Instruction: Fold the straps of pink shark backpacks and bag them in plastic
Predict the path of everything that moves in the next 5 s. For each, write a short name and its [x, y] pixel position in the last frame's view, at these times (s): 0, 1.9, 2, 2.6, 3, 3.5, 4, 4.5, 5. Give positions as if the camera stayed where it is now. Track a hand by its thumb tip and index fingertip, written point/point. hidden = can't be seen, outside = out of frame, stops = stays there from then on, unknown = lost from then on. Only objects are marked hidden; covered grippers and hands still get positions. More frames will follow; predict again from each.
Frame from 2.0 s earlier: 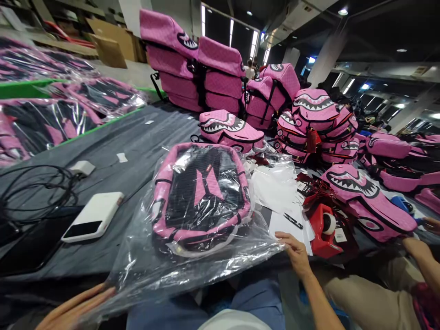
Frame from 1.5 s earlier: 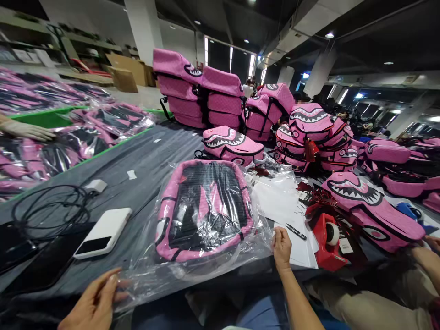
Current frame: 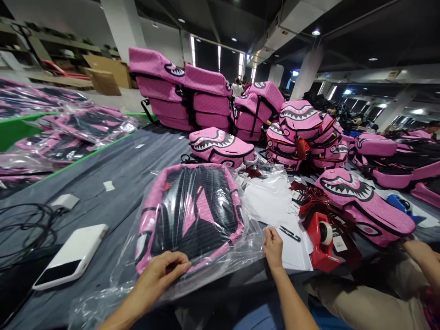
clear plastic bag: [191, 229] [190, 231] [190, 231] [192, 227] [196, 225] [198, 224] [203, 224] stops
right hand: [266, 228]/[264, 235] [276, 257]/[278, 267] [248, 261]/[254, 264] [224, 232]/[228, 229] [214, 264]/[213, 243] [227, 254]/[226, 236] [339, 258]/[340, 264] [337, 251]/[341, 259] [290, 260]/[296, 271]

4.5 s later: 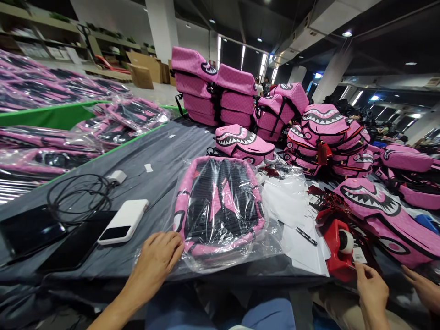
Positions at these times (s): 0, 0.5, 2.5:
pink shark backpack: [220, 205] [219, 205] [235, 205]
clear plastic bag: [221, 214] [220, 214] [235, 212]
left hand: [185, 244]/[183, 247] [187, 242]/[184, 248] [203, 224]/[196, 212]
right hand: [356, 261]/[360, 270] [309, 260]/[313, 272] unknown

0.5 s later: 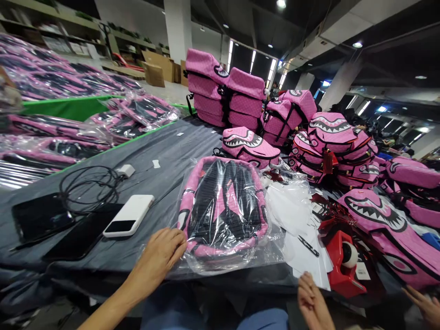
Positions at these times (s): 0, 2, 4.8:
pink shark backpack: [223, 206] [238, 208] hidden
clear plastic bag: [224, 215] [238, 215] hidden
pink shark backpack: [250, 148] [250, 148] [221, 221]
left hand: [190, 242]/[185, 248] [206, 225]/[199, 211] [179, 197]/[171, 194]

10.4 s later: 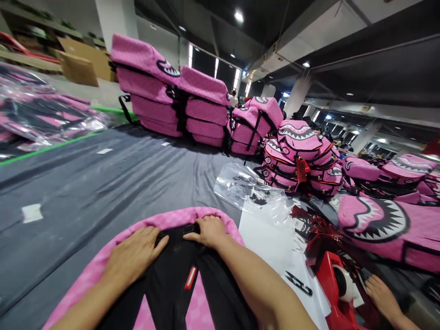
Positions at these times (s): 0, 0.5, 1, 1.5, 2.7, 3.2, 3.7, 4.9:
pink shark backpack: [168, 284] [168, 296] [165, 282] [160, 284] [155, 318] [154, 305] [164, 317] hidden
left hand: [162, 244]/[158, 239] [186, 251]/[175, 229] [198, 263]/[188, 242] [187, 261]/[192, 240] outside/[180, 312] [168, 307]/[165, 272] outside/[163, 292] unknown
right hand: [181, 243]/[197, 230] [186, 230]/[196, 223] [141, 240]/[138, 221] [134, 239]/[138, 221] outside outside [206, 262]/[207, 237] [266, 183]/[268, 185]

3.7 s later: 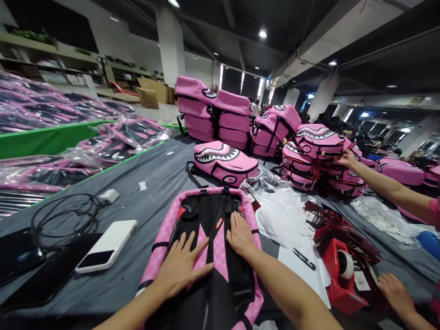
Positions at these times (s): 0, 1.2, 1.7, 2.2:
pink shark backpack: [205, 252] hidden [209, 223] [197, 233]
clear plastic bag: [274, 191] [267, 181] [310, 159] [254, 232]
right hand: [230, 226]/[231, 211] [279, 177]/[280, 178] [287, 163]/[283, 168] [233, 280]/[246, 273]

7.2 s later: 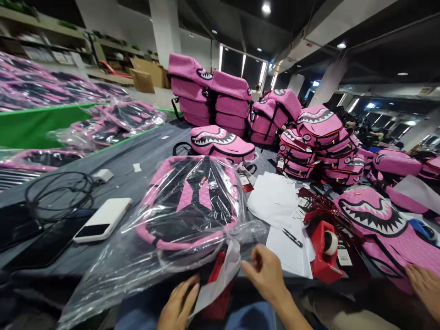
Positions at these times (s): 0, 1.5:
clear plastic bag: [175, 225] [190, 216]
white tissue paper strip: [221, 275] [240, 282]
right hand: [241, 257]/[252, 262] outside/[245, 296]

